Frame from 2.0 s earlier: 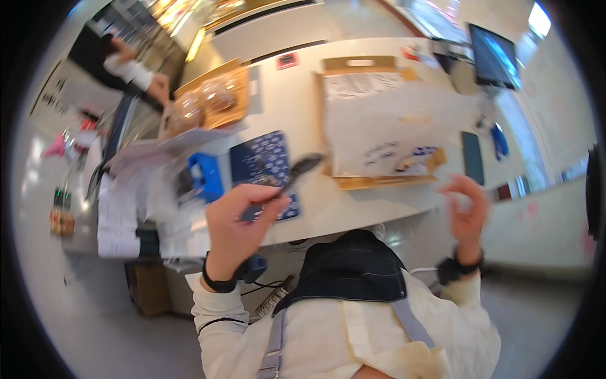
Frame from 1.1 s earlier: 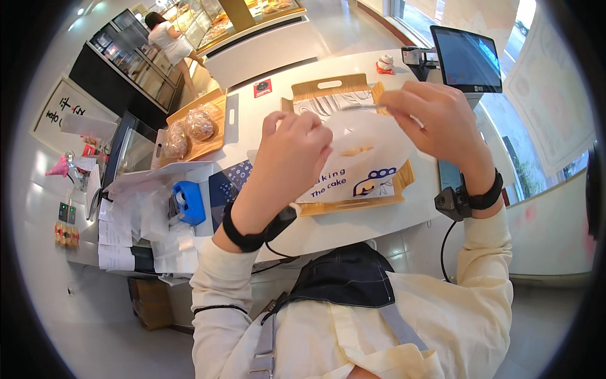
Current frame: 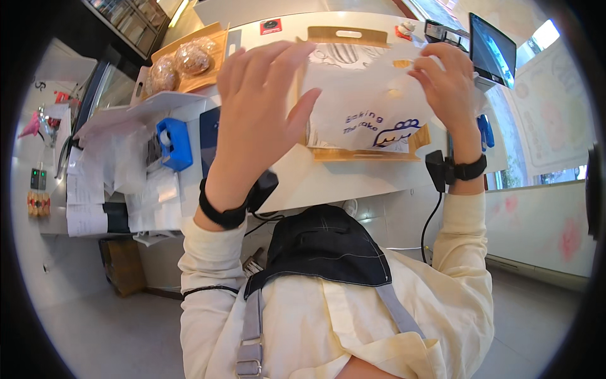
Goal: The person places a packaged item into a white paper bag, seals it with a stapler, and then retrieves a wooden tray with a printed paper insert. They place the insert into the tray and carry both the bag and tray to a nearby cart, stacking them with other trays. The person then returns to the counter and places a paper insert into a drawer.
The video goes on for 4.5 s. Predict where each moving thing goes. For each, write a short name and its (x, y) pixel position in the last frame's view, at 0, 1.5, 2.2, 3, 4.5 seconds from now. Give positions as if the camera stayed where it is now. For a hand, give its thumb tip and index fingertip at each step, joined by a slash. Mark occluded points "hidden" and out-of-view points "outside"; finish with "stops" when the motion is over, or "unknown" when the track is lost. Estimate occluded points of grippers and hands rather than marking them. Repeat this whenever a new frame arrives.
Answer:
white bakery bag with blue print: (367, 106) (384, 130) stops
white drawer with cards and pink papers: hidden (340, 243) (342, 241) (344, 255) (353, 229)
left hand: (309, 87)/(306, 52) (280, 256)/(274, 242) (276, 258)/(270, 243) (261, 259)/(265, 249) (264, 246)/(265, 224)
right hand: (419, 70)/(422, 60) (376, 284)/(369, 278) (389, 266)/(389, 266) (393, 264)/(395, 267) (281, 239)/(264, 228)

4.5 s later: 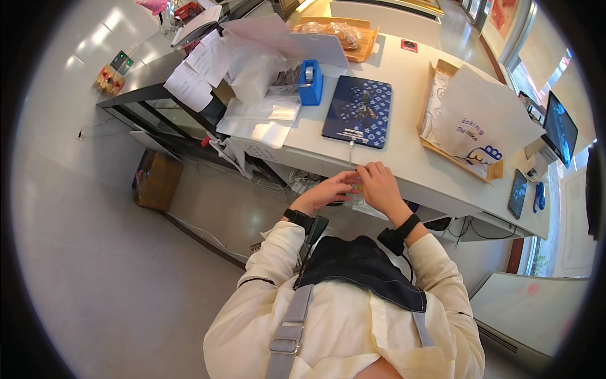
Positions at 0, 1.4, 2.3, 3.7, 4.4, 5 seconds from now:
white drawer with stationery: (317, 169) (295, 205) (296, 205) (304, 207) (309, 208) (299, 210)
white plastic packet: hidden hidden (321, 153) (325, 158) (347, 158) (328, 166)
white charging cable: (351, 154) (364, 153) stops
left hand: (349, 188)/(355, 175) (276, 231)/(288, 230) (279, 247)/(287, 244) (284, 251)/(292, 250) (287, 259)/(295, 258) (274, 256)/(275, 253)
right hand: (367, 186)/(361, 168) (371, 180)/(357, 158) (371, 176)/(360, 154) (333, 173)/(333, 149) (348, 174)/(350, 150) (304, 195)/(297, 172)

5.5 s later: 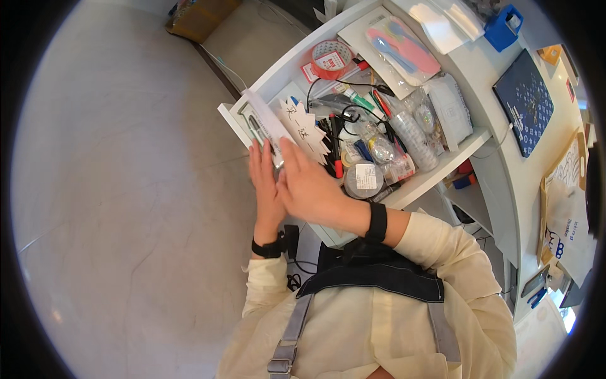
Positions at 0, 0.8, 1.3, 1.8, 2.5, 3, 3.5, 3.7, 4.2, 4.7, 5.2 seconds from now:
white bakery bag with blue print: (571, 227) (571, 227) (571, 227) (571, 227) (571, 227) (571, 227) (571, 227) (571, 227) (571, 227) (552, 220) (572, 267)
white drawer with stationery: (355, 128) (355, 128) (355, 128) (351, 127) (340, 157) (323, 185) (358, 189) (360, 181) outside hidden hidden
blue and white pen box: (260, 133) (289, 117) (306, 116) (278, 147) (278, 147) (278, 147) hidden hidden hidden hidden hidden
flat white booklet: (270, 123) (305, 109) (321, 111) (341, 142) (341, 142) hidden hidden hidden hidden hidden hidden
white charging cable: (500, 140) (500, 140) (500, 140) (484, 145) (454, 272) (403, 297) (407, 286) (412, 307) (450, 287) stops
left hand: (287, 170)/(266, 143) (305, 145)/(295, 117) (298, 140)/(295, 117) (286, 185)/(308, 180) (304, 192)/(334, 188) (262, 194)/(322, 197) (327, 144)/(379, 149) (341, 121)/(394, 139) unknown
right hand: (283, 185)/(290, 140) (317, 160)/(325, 124) (319, 168)/(333, 133) (466, 175)/(473, 166) (433, 288)/(427, 282) (336, 316)/(351, 288) (342, 304)/(360, 278) (374, 327)/(393, 305) outside outside outside

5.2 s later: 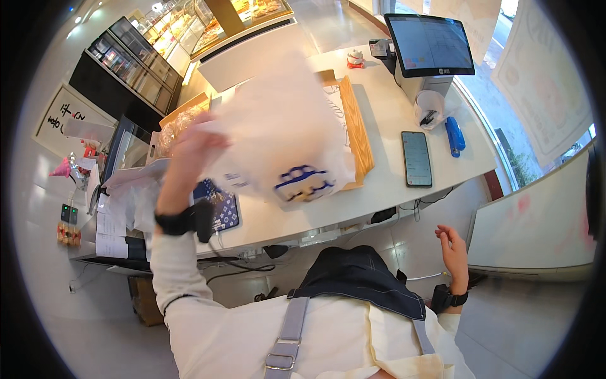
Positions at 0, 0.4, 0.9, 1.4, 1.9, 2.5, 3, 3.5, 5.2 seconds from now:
white bakery bag with blue print: (279, 133) (161, 220) (180, 178) (182, 152) stops
empty wooden tray with handles: (336, 133) (336, 133) (308, 138) (304, 135) (299, 123) (299, 123) (299, 123) (299, 123) (328, 112)
paper liner printed with bread: (336, 114) (336, 114) (336, 114) (336, 114) (299, 133) (296, 143) (304, 145) (310, 151) (328, 143)
left hand: (209, 129)/(218, 121) (105, 209)/(108, 206) (149, 175)/(149, 175) (214, 144)/(203, 126) (307, 181)/(304, 169) (297, 186)/(297, 178) (303, 167)/(310, 148) (313, 196)/(314, 148) (296, 153)/(293, 144)
right hand: (443, 234)/(441, 226) (380, 170)/(381, 161) (370, 149)/(378, 149) (335, 120)/(343, 114) (317, 100)/(319, 90) (324, 149)/(314, 144) (326, 185)/(321, 173) (357, 186)/(355, 181) (356, 137)/(359, 137)

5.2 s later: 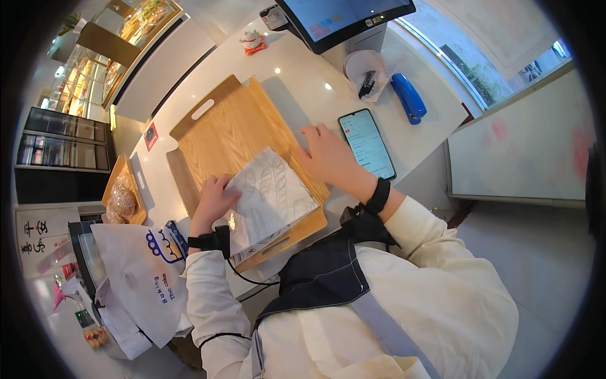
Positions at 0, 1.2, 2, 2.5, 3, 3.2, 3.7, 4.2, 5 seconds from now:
empty wooden tray with handles: (244, 171) (267, 214) (318, 262) (502, 177) (518, 123) (514, 100) (477, 34) outside outside
paper liner printed with bread: (265, 201) (232, 342) (261, 364) (379, 243) (496, 137) (495, 96) (438, 31) (399, 3) outside
left hand: (236, 196)/(228, 186) (198, 366)/(186, 358) outside (330, 323)/(324, 310) (493, 121)/(487, 109) (486, 86)/(480, 76) (435, 28)/(427, 24) outside outside
right hand: (296, 160)/(300, 152) (301, 231)/(297, 215) (371, 258)/(343, 233) (508, 227)/(508, 210) (523, 155)/(516, 143) (520, 133)/(512, 122) (498, 62)/(491, 57) (455, 18)/(447, 14) outside

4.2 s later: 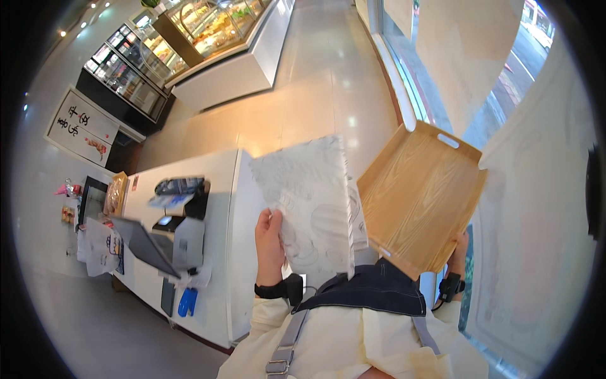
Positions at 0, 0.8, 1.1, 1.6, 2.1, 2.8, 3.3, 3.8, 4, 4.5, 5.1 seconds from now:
empty wooden tray with handles: (421, 199) (384, 80) (374, 56) (341, 21) (346, 8) outside outside outside outside outside outside
paper liner printed with bread: (311, 207) (318, 67) (303, 46) (292, 37) outside outside outside outside outside outside outside
left hand: (276, 213)/(279, 209) (293, 67)/(293, 69) (287, 43)/(286, 45) (282, 36)/(282, 37) outside outside outside outside outside outside outside
right hand: (452, 236)/(451, 221) (407, 84)/(404, 84) (393, 58)/(392, 58) (357, 19)/(357, 20) (355, 7)/(356, 8) outside outside outside outside outside outside

